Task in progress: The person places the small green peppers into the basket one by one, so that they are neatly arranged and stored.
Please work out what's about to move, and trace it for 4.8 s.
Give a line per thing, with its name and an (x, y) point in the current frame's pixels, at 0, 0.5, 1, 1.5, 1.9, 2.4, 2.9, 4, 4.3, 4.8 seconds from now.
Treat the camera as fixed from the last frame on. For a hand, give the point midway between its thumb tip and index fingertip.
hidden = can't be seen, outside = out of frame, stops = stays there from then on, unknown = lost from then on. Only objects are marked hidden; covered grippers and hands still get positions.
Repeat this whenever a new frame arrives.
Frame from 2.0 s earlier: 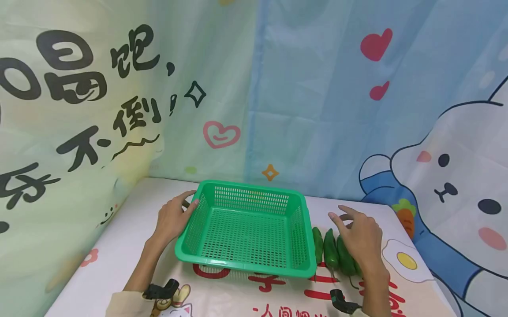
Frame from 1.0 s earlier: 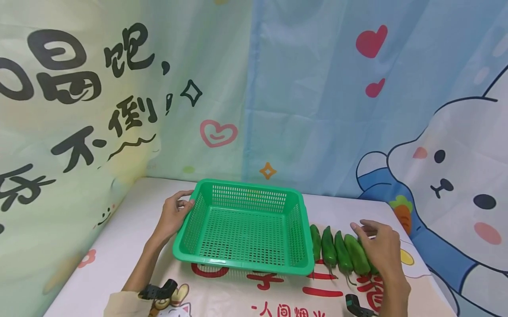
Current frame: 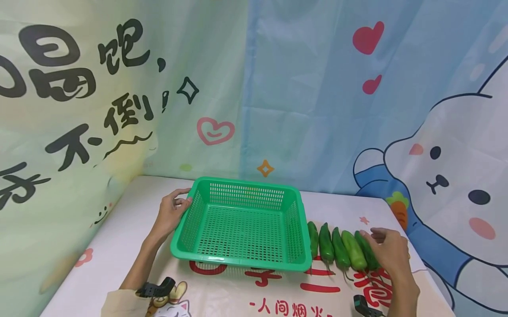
right hand: (369, 229) (372, 235) (371, 239) (370, 242) (369, 244) (370, 244) (372, 244) (375, 240) (375, 237) (372, 234)

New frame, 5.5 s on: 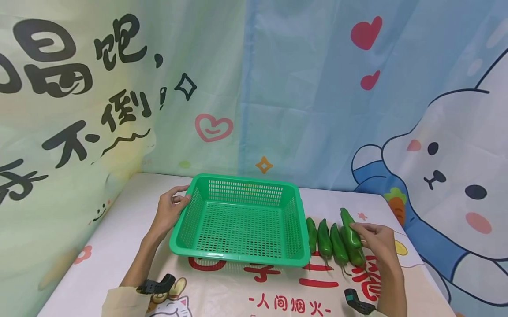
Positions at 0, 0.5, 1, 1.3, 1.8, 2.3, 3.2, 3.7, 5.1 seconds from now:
dark green pepper: (351, 229) (346, 227) (338, 223) (335, 221) (330, 219) (324, 216) (316, 213) (309, 213) (291, 210)
right hand: (359, 222) (355, 220) (346, 218) (343, 215) (339, 213) (334, 211) (325, 207) (319, 207) (299, 205)

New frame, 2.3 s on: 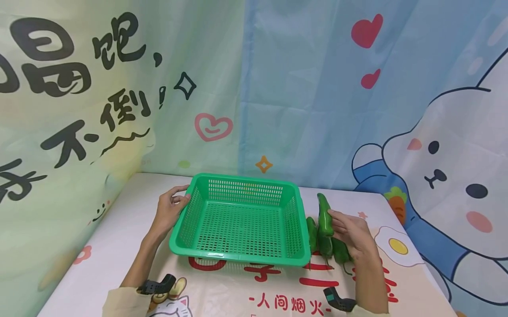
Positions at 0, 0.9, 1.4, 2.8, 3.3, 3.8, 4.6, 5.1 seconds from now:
dark green pepper: (325, 216) (316, 213) (309, 212) (291, 210) (284, 210) (276, 210) (262, 210) (253, 210)
right hand: (334, 210) (325, 206) (319, 207) (299, 205) (293, 205) (285, 205) (272, 205) (263, 205)

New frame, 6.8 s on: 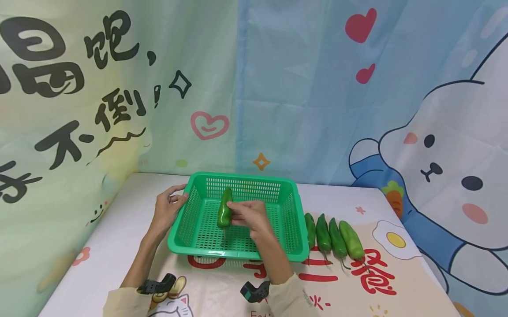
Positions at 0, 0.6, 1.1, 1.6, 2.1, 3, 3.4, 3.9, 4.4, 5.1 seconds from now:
dark green pepper: (225, 209) (216, 210) (210, 210) (204, 211) (203, 208) (201, 219) stops
right hand: (236, 203) (227, 204) (220, 205) (216, 204) (218, 199) (215, 209) (215, 211) (215, 212) (218, 209) (235, 204)

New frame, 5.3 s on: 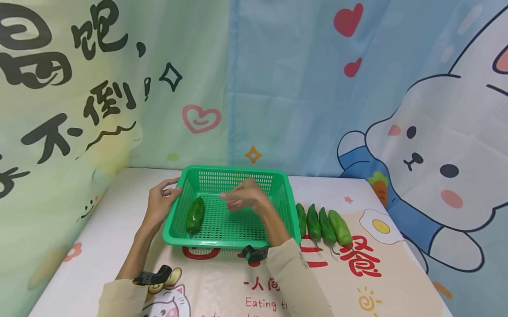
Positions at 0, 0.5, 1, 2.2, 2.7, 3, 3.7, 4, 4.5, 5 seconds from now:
right hand: (231, 195) (248, 190) (266, 187) (303, 188) (320, 192) (325, 195) (339, 203) (344, 206) (349, 211) (347, 218)

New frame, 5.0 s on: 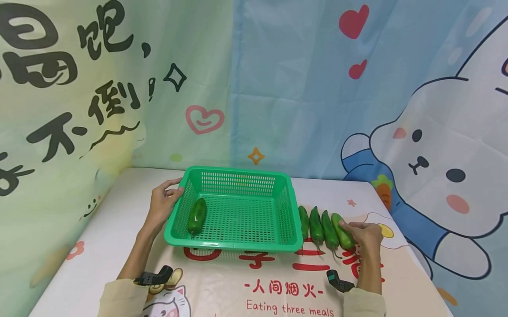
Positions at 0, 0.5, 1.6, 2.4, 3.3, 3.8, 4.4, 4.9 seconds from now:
light green pepper: (343, 232) (343, 231) (345, 227) (345, 220) (336, 216) (331, 213) (322, 205) (316, 203)
right hand: (350, 221) (347, 223) (354, 220) (349, 214) (341, 209) (336, 205) (329, 199) (323, 196)

